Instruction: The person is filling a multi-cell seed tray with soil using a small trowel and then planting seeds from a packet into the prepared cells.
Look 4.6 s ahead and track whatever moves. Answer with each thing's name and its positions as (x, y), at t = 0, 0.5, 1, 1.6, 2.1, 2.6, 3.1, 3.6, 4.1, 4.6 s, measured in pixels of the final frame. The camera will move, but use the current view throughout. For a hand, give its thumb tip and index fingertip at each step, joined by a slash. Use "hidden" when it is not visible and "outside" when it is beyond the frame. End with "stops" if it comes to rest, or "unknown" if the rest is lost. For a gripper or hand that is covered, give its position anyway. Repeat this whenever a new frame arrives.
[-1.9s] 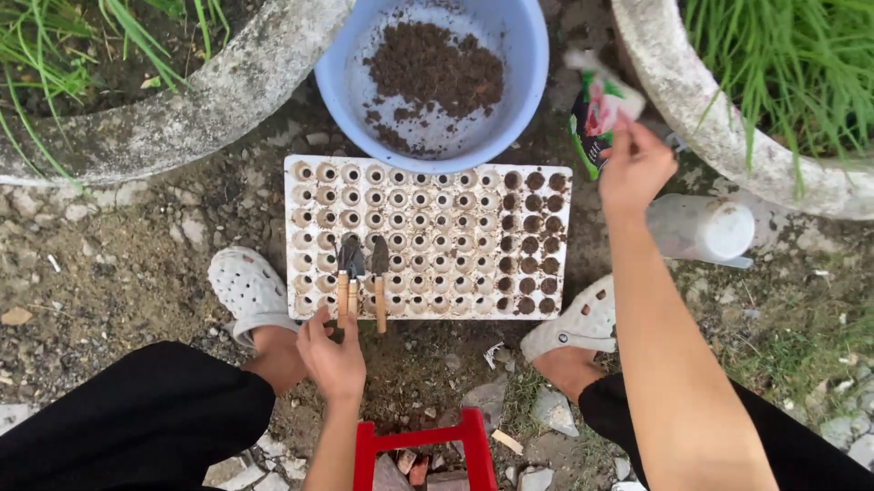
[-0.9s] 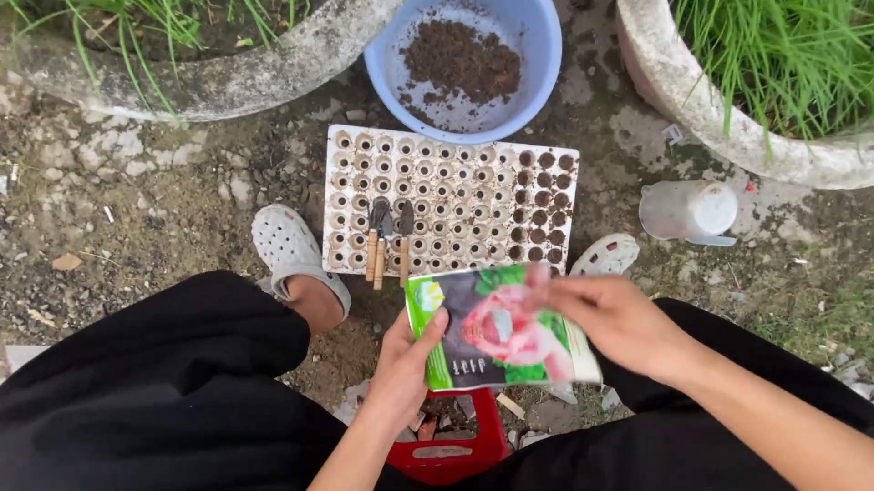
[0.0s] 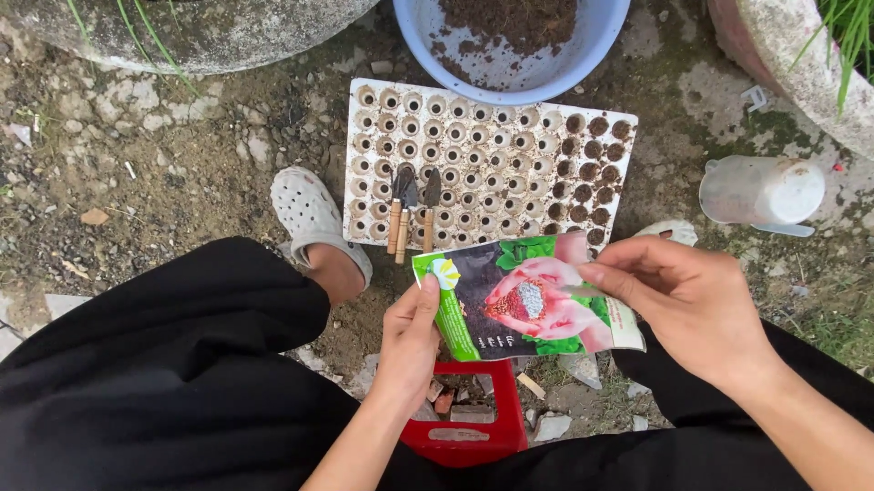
green and pink seed packet: (526, 299) (565, 321) (598, 345) (610, 314) (572, 279) (548, 274) (539, 339) (528, 351) (550, 335) (533, 309)
left hand: (432, 281)/(460, 271) (589, 388)/(539, 232) (603, 387)/(584, 255) (623, 321)/(573, 324) (539, 295)/(525, 300) (564, 308)/(569, 302) (458, 258)/(456, 254) (483, 285)/(446, 331) (489, 275)/(503, 302) (469, 255)/(480, 289)
right hand: (593, 279)/(587, 268) (582, 318)/(569, 281) (611, 314)/(612, 310) (598, 295)/(589, 285) (621, 271)/(635, 274) (572, 321)/(550, 300) (569, 324)/(570, 351) (562, 320)/(533, 341) (582, 313)/(568, 308) (600, 110)/(594, 107)

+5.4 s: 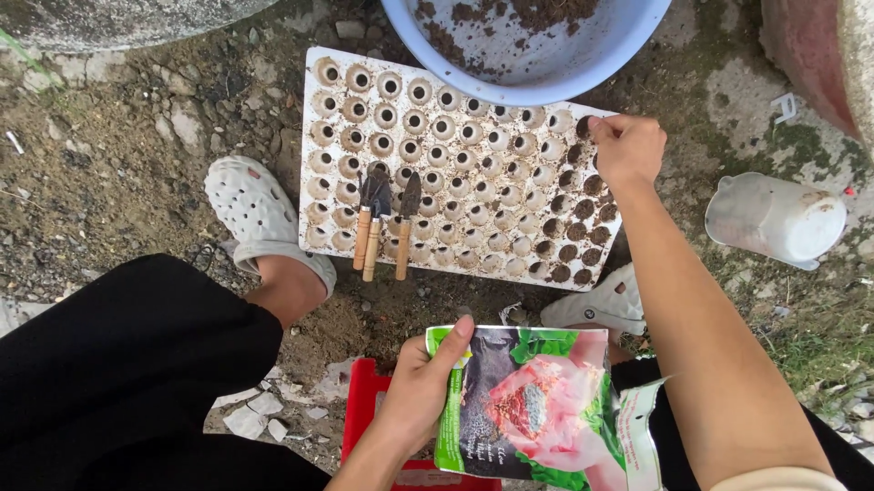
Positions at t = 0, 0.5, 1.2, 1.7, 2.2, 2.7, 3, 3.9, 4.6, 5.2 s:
green and pink seed packet: (535, 406) (549, 425) (521, 409) (547, 468) (519, 476) (526, 459) (527, 440) (533, 411) (542, 426) (540, 429)
left hand: (467, 325)/(458, 368) (474, 338)/(482, 378) (451, 343)/(458, 374) (493, 376)/(455, 360) (476, 394)/(455, 432) (491, 387)/(488, 406) (471, 366)/(480, 382) (474, 346)/(481, 357) (483, 357)/(492, 362) (485, 359)/(493, 358)
right hand: (593, 122)/(592, 125) (662, 151)/(658, 150) (595, 155)/(592, 150) (649, 489)/(617, 469) (555, 481)/(534, 461) (551, 460)/(540, 454) (589, 446)/(567, 459) (589, 184)/(584, 192) (568, 198)/(562, 208) (569, 201)/(563, 225)

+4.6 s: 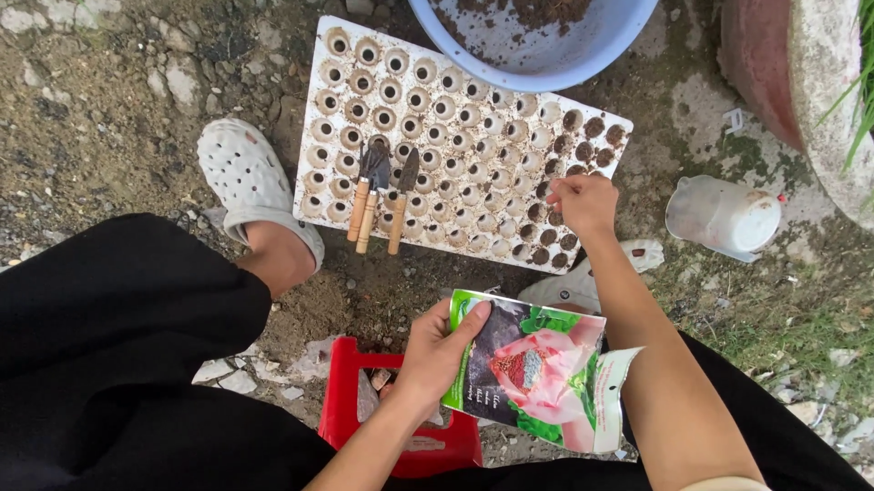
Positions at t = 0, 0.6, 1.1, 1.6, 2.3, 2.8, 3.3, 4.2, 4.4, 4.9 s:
green and pink seed packet: (535, 371) (534, 373) (539, 378) (540, 388) (545, 392) (547, 403) (533, 382) (544, 403) (537, 407) (527, 413)
left hand: (483, 310)/(490, 317) (486, 312)/(491, 313) (490, 316)/(494, 319) (500, 319)/(495, 335) (507, 322)/(501, 340) (508, 332)/(508, 345) (487, 319)/(491, 330) (508, 342)/(512, 349) (506, 349)/(506, 361) (518, 358)/(505, 380)
right hand: (555, 182)/(549, 191) (554, 186)/(548, 208) (552, 202)/(545, 205) (548, 218)/(545, 219) (543, 227)/(536, 246) (573, 238)/(568, 244) (633, 302)/(618, 283) (604, 424)/(568, 404) (580, 416)/(551, 390) (533, 405)/(525, 370)

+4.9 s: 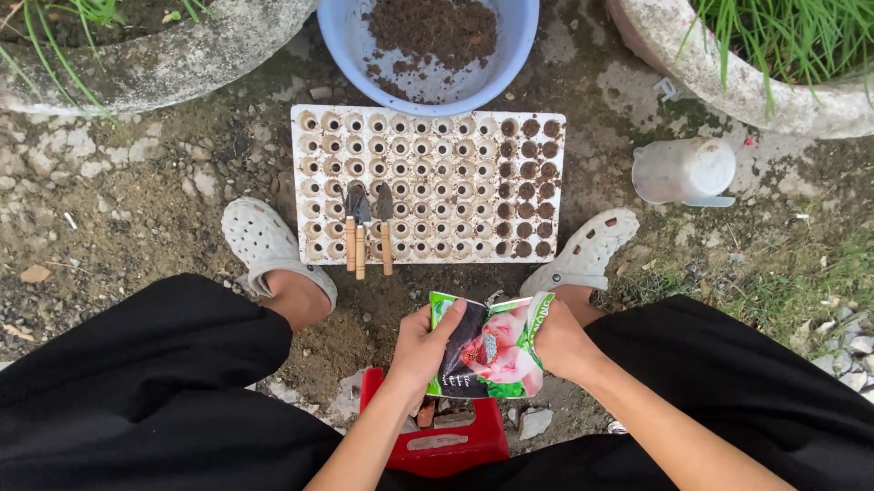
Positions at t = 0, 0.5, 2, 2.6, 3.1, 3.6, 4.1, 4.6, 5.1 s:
green and pink seed packet: (488, 348) (499, 338) (493, 340) (488, 336) (491, 326) (499, 352) (508, 352) (502, 338) (507, 367)
left hand: (470, 304)/(468, 329) (457, 297)/(464, 311) (453, 296)/(461, 310) (457, 289)/(455, 314) (452, 293)/(456, 314) (480, 309)/(479, 332) (480, 310)/(482, 334) (469, 296)/(473, 321) (468, 324)/(474, 341)
right hand: (488, 338)/(473, 310) (518, 321)/(506, 301) (500, 245)/(503, 243) (504, 232)/(505, 229) (528, 242)/(526, 233) (532, 349)/(512, 346) (530, 328)/(529, 339) (542, 313)/(539, 330) (517, 240)/(514, 249)

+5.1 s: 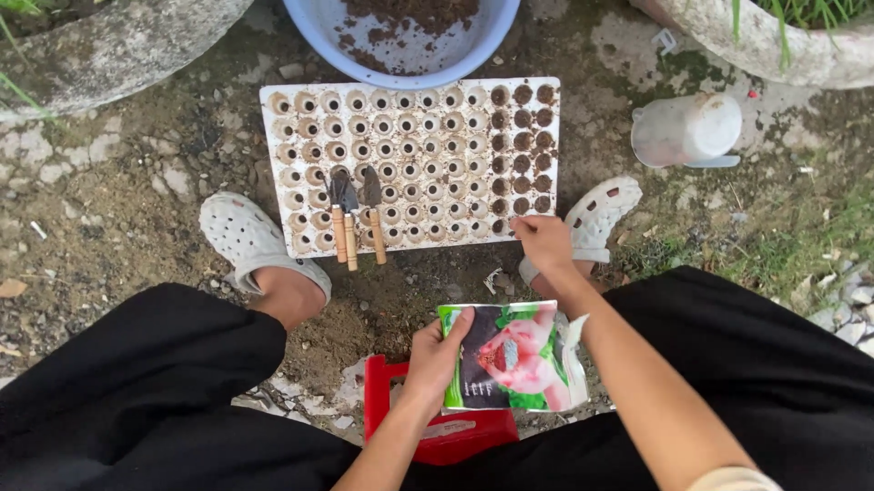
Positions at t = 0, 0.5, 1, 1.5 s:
green and pink seed packet: (511, 357) (469, 301) (630, 113) (599, 48)
left hand: (468, 315)/(475, 331) (419, 276)/(434, 297) (386, 290)/(393, 288) (398, 279)/(400, 303)
right hand: (514, 219)/(511, 228) (553, 201)/(520, 233) (679, 107)/(656, 107) (654, 32)/(649, 45)

